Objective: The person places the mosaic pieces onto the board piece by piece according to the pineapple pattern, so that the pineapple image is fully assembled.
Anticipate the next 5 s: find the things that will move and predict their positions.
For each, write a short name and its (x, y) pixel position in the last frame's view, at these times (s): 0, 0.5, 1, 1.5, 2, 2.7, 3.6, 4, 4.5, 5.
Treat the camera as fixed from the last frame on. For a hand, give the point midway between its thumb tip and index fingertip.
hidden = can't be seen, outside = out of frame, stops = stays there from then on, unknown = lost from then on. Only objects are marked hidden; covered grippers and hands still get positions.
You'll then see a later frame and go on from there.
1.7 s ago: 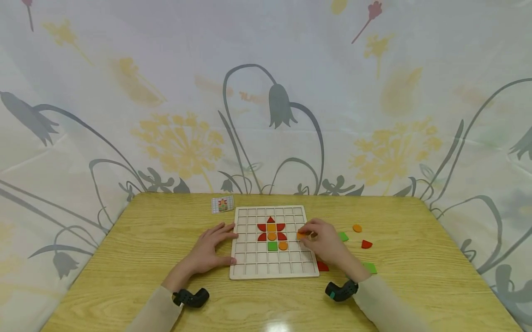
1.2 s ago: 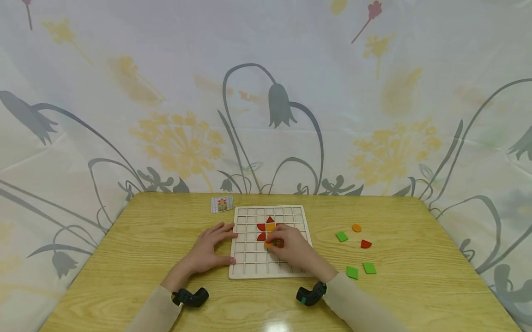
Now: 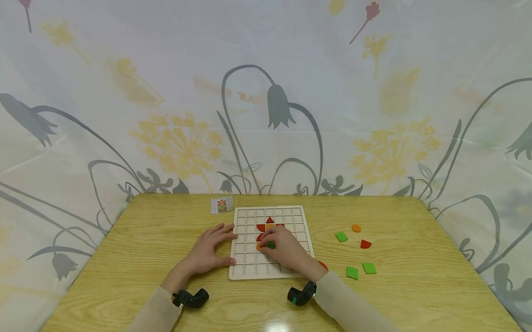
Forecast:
orange round tile: (356, 228) (356, 228) (356, 228) (356, 228) (356, 228) (356, 228) (332, 229) (300, 244) (276, 254) (273, 256)
right hand: (262, 248) (278, 237) (325, 230) (343, 234) (358, 230) (357, 230) (329, 228) (298, 243) (276, 253) (272, 257)

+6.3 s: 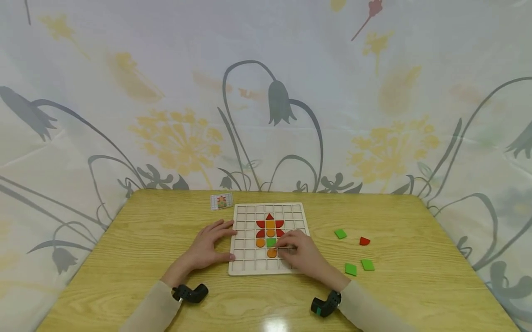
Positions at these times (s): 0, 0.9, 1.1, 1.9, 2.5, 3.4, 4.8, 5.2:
green square tile: (340, 233) (340, 233) (340, 233) (340, 234) (339, 233) (307, 247) (283, 253) (283, 253)
right hand: (280, 250) (333, 232) (334, 235) (338, 231) (338, 230) (306, 248) (287, 254) (286, 254)

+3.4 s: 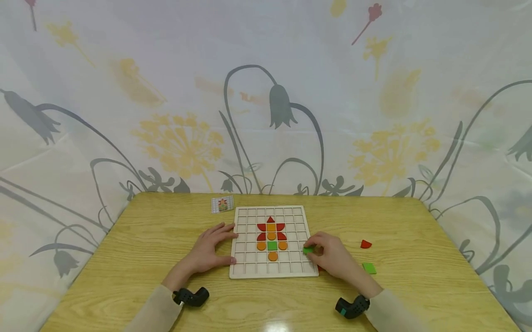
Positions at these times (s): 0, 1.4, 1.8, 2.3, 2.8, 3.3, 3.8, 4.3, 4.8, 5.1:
green square tile: (308, 250) (284, 256) stops
right hand: (307, 251) (288, 257) (287, 257) (293, 249) (333, 244) (363, 260) (368, 264) (368, 264) (367, 262) (364, 259)

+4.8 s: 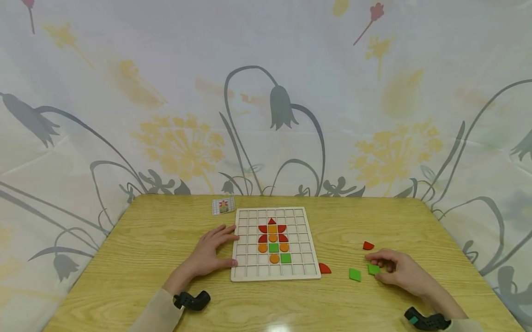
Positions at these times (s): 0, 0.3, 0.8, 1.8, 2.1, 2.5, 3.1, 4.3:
green square tile: (374, 269) (373, 266) (338, 256) (273, 256) (265, 256) stops
right hand: (370, 264) (367, 261) (336, 255) (276, 258) (268, 258) (266, 262) (266, 262) (347, 263)

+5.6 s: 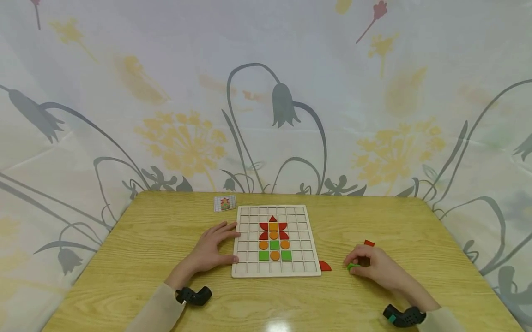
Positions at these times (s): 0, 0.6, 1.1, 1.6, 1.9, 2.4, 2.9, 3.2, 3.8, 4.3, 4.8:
green square tile: (353, 267) (317, 261) (289, 263) (279, 265) stops
right hand: (347, 265) (318, 258) (291, 262) (282, 267) (282, 268) (282, 269) (281, 268) (285, 264) (320, 254) (327, 259) (324, 264)

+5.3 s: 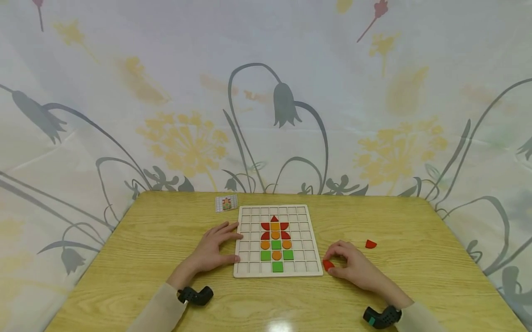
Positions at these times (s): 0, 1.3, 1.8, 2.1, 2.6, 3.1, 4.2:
red quarter-circle tile: (328, 265) (308, 254) (298, 257) (295, 261) (289, 269) stops
right hand: (326, 265) (308, 255) (299, 257) (295, 261) (292, 269) (290, 270) (319, 247)

